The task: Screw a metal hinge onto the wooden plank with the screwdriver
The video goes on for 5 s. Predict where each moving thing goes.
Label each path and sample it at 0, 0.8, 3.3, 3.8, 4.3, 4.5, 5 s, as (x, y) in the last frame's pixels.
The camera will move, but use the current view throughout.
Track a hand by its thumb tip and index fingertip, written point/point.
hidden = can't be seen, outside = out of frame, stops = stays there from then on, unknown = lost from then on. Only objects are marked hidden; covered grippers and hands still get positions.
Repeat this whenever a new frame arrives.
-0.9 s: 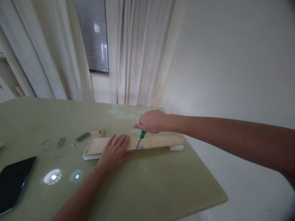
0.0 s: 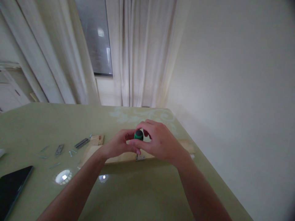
left hand: (142, 152)/(140, 145) (139, 148)/(138, 145) (140, 149)/(137, 153) (139, 149)/(136, 151) unknown
right hand: (131, 142)/(137, 137) (132, 139)/(135, 136) (133, 137)/(131, 121) (132, 136)/(133, 121) (134, 135)/(134, 122) (138, 134)/(133, 118) (135, 134)/(134, 117)

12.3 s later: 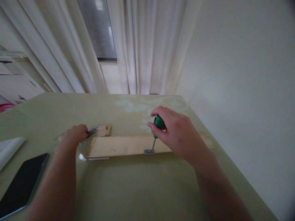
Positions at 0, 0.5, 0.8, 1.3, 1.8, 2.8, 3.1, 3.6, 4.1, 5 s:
green-handled screwdriver: (158, 128) (157, 129) (155, 132) (159, 132) (159, 132) (160, 132) (159, 134) (160, 132) (159, 134) (156, 133)
left hand: (91, 132)/(86, 134) (90, 130)/(86, 130) (143, 137)/(144, 138) (156, 150)/(157, 151) (157, 151)/(156, 151) (158, 155)/(155, 153) (158, 155)/(160, 144) (160, 145)/(157, 142) (160, 143)/(157, 139) (156, 144)/(154, 144)
right hand: (151, 124)/(152, 119) (151, 126)/(149, 122) (150, 132)/(145, 127) (148, 129)/(151, 127) (149, 132)/(149, 123) (151, 134)/(148, 123) (153, 135)/(145, 124) (151, 136)/(154, 124) (148, 139)/(149, 127) (150, 137)/(146, 132)

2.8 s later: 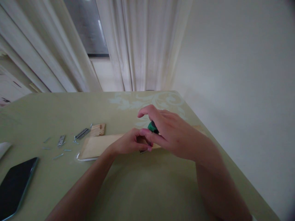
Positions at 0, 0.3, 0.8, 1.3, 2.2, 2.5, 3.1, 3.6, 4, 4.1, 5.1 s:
left hand: (152, 151)/(150, 149) (152, 151)/(154, 140) (153, 141)/(151, 138) (153, 140)/(150, 135) (149, 140)/(148, 141) (153, 142)/(149, 137) (149, 141)/(149, 140) (150, 139)/(152, 136) (151, 139)/(151, 137) (151, 138)/(150, 136) (153, 138)/(152, 134)
right hand: (143, 131)/(139, 119) (145, 132)/(136, 121) (143, 132)/(146, 120) (139, 136)/(141, 123) (141, 134)/(137, 128) (140, 133)/(143, 127) (143, 132)/(136, 124) (142, 132)/(135, 119) (145, 130)/(134, 120) (143, 132)/(135, 118) (143, 130)/(142, 117)

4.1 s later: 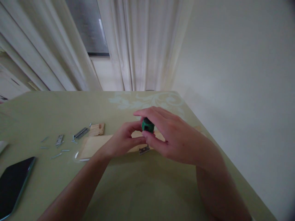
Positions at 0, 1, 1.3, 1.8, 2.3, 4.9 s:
green-handled screwdriver: (148, 127) (154, 129) (151, 127) (148, 126) (154, 127) (153, 129)
left hand: (151, 139)/(150, 137) (153, 138)/(152, 135) (155, 140)/(153, 140) (152, 139)/(151, 138) (154, 140)/(150, 138) (149, 145)/(151, 145)
right hand: (144, 133)/(136, 118) (144, 130)/(142, 118) (142, 131)/(140, 122) (144, 132)/(139, 120) (142, 131)/(143, 122) (144, 130)/(143, 125)

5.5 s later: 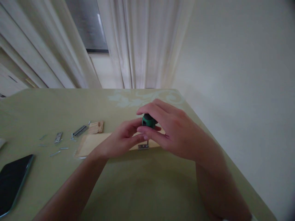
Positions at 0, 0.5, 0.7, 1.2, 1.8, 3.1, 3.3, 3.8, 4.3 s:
left hand: (152, 138)/(150, 138) (150, 137)/(153, 133) (152, 139)/(150, 133) (151, 138)/(151, 136) (155, 140)/(152, 136) (152, 135)/(151, 131) (153, 137)/(153, 129) (152, 136)/(149, 132) (151, 135)/(151, 138)
right hand: (142, 128)/(139, 120) (145, 127)/(139, 115) (142, 125)/(141, 115) (146, 123)/(137, 114) (139, 127)/(141, 112) (144, 124)/(138, 107) (147, 122)/(139, 109) (145, 123)/(142, 107) (147, 123)/(137, 108)

